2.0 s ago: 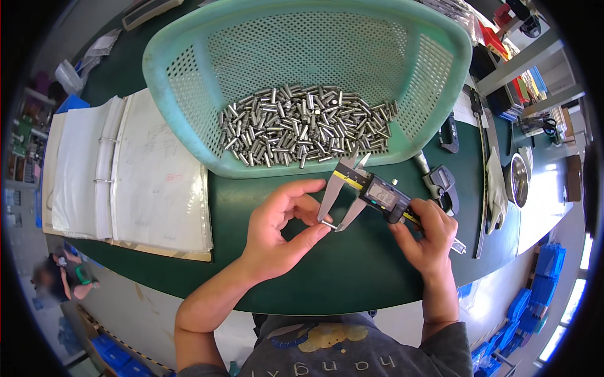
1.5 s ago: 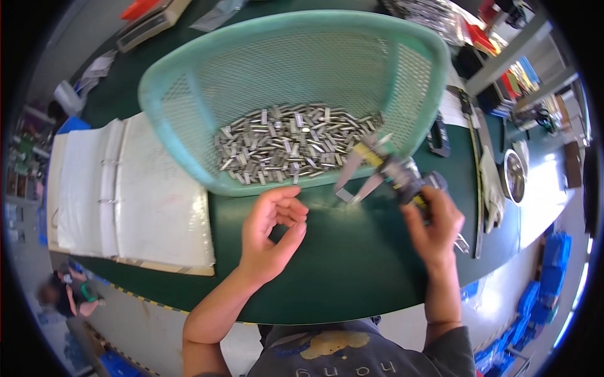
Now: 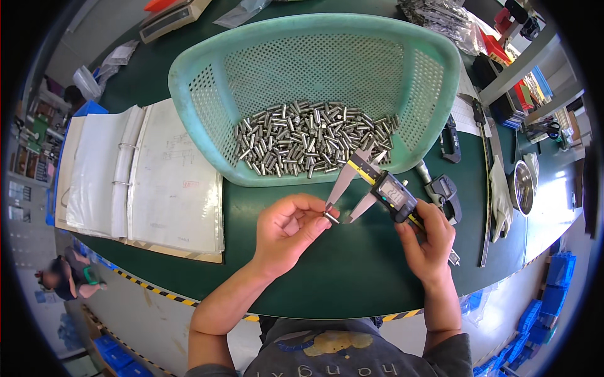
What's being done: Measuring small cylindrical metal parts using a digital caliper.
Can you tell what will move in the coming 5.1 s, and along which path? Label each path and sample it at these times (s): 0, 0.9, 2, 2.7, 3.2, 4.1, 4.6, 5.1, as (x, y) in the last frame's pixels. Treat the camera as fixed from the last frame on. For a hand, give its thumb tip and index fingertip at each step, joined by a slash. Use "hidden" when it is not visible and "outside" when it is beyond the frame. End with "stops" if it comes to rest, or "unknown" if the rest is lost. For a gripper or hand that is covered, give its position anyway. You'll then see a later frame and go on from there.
digital caliper: (391, 193) (381, 199) (399, 200) (406, 193) (390, 195) (380, 197) (421, 179) (407, 184)
small metal pin: hidden hidden hidden (307, 160) (334, 217) (327, 221) hidden hidden
left hand: (323, 224)/(324, 208) (324, 230)/(323, 212) (357, 148)/(353, 129) (299, 164)/(298, 155) (327, 222)/(326, 209) (323, 227)/(319, 210) (303, 127)/(298, 117) (286, 139)/(283, 133)
right hand: (397, 223)/(412, 201) (390, 227)/(408, 214) (405, 228)/(420, 207) (409, 221)/(424, 196) (399, 225)/(412, 203) (392, 225)/(411, 210) (422, 214)/(441, 197) unknown

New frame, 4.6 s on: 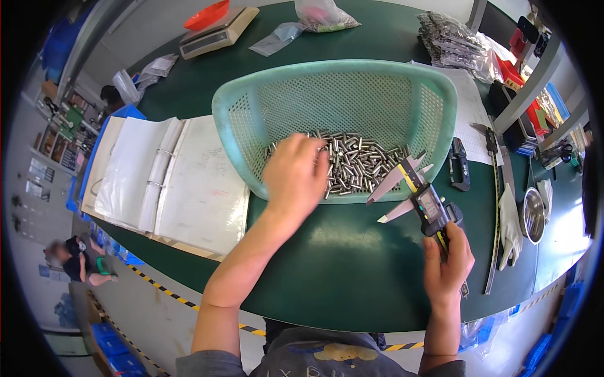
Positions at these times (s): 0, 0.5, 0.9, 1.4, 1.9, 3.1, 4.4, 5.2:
digital caliper: (427, 205) (414, 209) (404, 212) (399, 217) (393, 220) (416, 216) (397, 221) (388, 223)
small metal pin: hidden (310, 157) (347, 227) (348, 232) (344, 237) hidden hidden hidden
small metal pin: hidden hidden hidden hidden hidden hidden (320, 251) (337, 241)
left hand: (323, 154)/(319, 144) (307, 163)/(305, 157) (339, 231)/(343, 219) (340, 235)/(344, 222) (339, 244)/(341, 226) (311, 176)/(307, 173) (312, 255)/(312, 251) (332, 247)/(332, 232)

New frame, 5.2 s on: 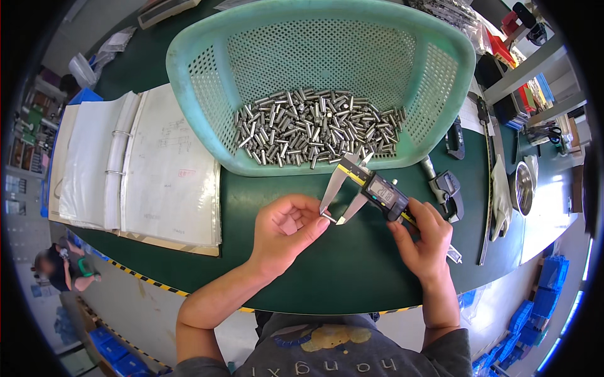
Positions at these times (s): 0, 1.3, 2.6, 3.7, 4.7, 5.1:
digital caliper: (381, 193) (383, 202) (371, 197) (393, 206) (415, 179) (395, 174)
small metal pin: (328, 218) (333, 227) (324, 223) (314, 221) (331, 206) (331, 210)
left hand: (323, 224)/(321, 208) (328, 235)/(323, 218) (323, 235)/(319, 215) (296, 216)/(306, 212) (329, 212)/(331, 203) (326, 217)/(332, 200)
right hand: (389, 223)/(405, 201) (390, 230)/(410, 218) (381, 228)/(406, 213) (396, 229)/(422, 222) (411, 209)/(428, 188) (396, 200)/(410, 185)

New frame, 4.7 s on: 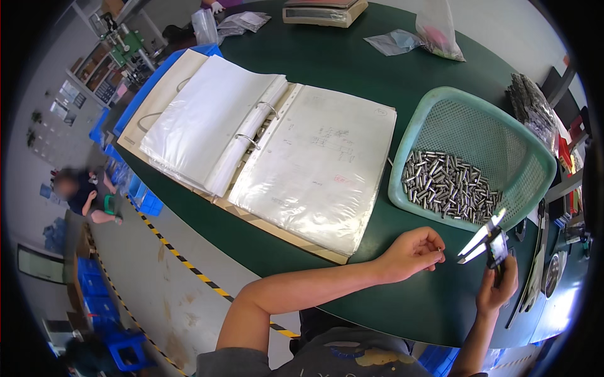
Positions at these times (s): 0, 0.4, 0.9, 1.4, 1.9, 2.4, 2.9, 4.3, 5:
digital caliper: (496, 246) (483, 240) (464, 246) (455, 245) (451, 247) (472, 241) (471, 242) (455, 248) (466, 242)
small metal pin: (441, 251) (438, 254) (428, 260) (425, 263) (420, 262) (404, 227) hidden hidden hidden
small metal pin: hidden hidden hidden hidden hidden hidden (418, 195) (426, 255) hidden
left hand: (439, 255)/(440, 248) (435, 258)/(440, 247) (421, 264)/(428, 253) (418, 267)/(423, 256) (414, 269)/(420, 249) (411, 233)/(411, 228) (415, 200)/(414, 194) (425, 241)/(430, 242) (421, 206)/(427, 199)
right hand: (489, 266)/(502, 254) (479, 259)/(491, 250) (464, 268)/(479, 262) (458, 269)/(473, 266) (454, 271)/(473, 270) (468, 267)/(482, 261) (469, 267)/(483, 261) (458, 272)/(475, 271) (466, 266)/(480, 261)

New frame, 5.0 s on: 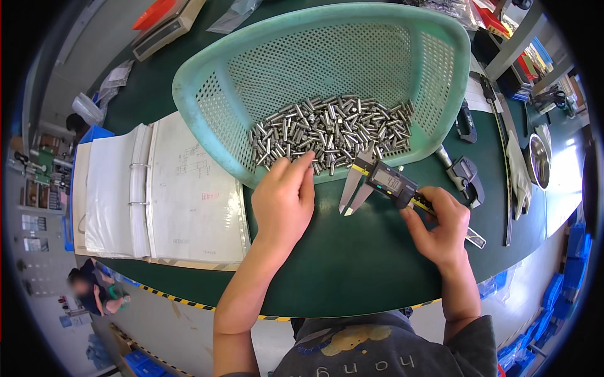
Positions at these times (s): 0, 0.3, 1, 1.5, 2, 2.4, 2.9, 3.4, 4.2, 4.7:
small metal pin: hidden hidden hidden hidden hidden hidden (330, 200) (344, 217) (334, 218) hidden
left hand: (306, 171)/(308, 161) (308, 170)/(308, 163) (319, 204)/(326, 201) (319, 218)/(332, 207) (296, 197)/(329, 193) (307, 178)/(305, 169) (317, 196)/(321, 190) (324, 212)/(334, 214) (314, 200)/(338, 201) (304, 175)/(304, 169)

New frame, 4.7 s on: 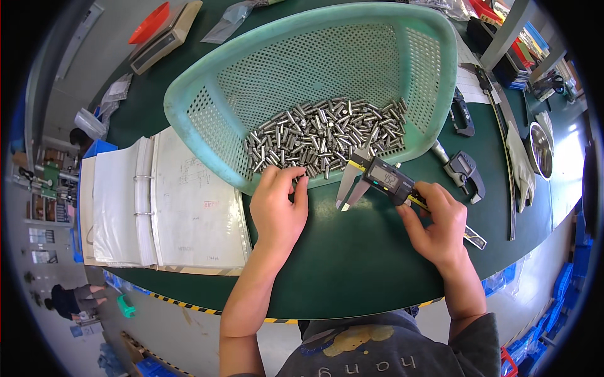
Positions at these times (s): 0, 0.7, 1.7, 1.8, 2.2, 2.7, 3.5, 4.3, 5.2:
digital caliper: (385, 178) (383, 179) (389, 175) (387, 176) (386, 177) (384, 178) (375, 188) (384, 183) (385, 182)
left hand: (302, 179)/(301, 173) (319, 208)/(326, 206) (310, 191)/(304, 177) (311, 187)/(306, 175) (310, 179)/(307, 175) (325, 213)/(329, 215) (319, 202)/(350, 209) (285, 168)/(279, 153) (327, 224)/(314, 198)
right hand: (402, 206)/(414, 188) (396, 209)/(411, 192) (404, 203)/(418, 190) (403, 205)/(417, 190) (400, 206)/(416, 191) (398, 208)/(413, 191) (390, 217)/(408, 200) (400, 210)/(415, 195) (398, 214)/(420, 202)

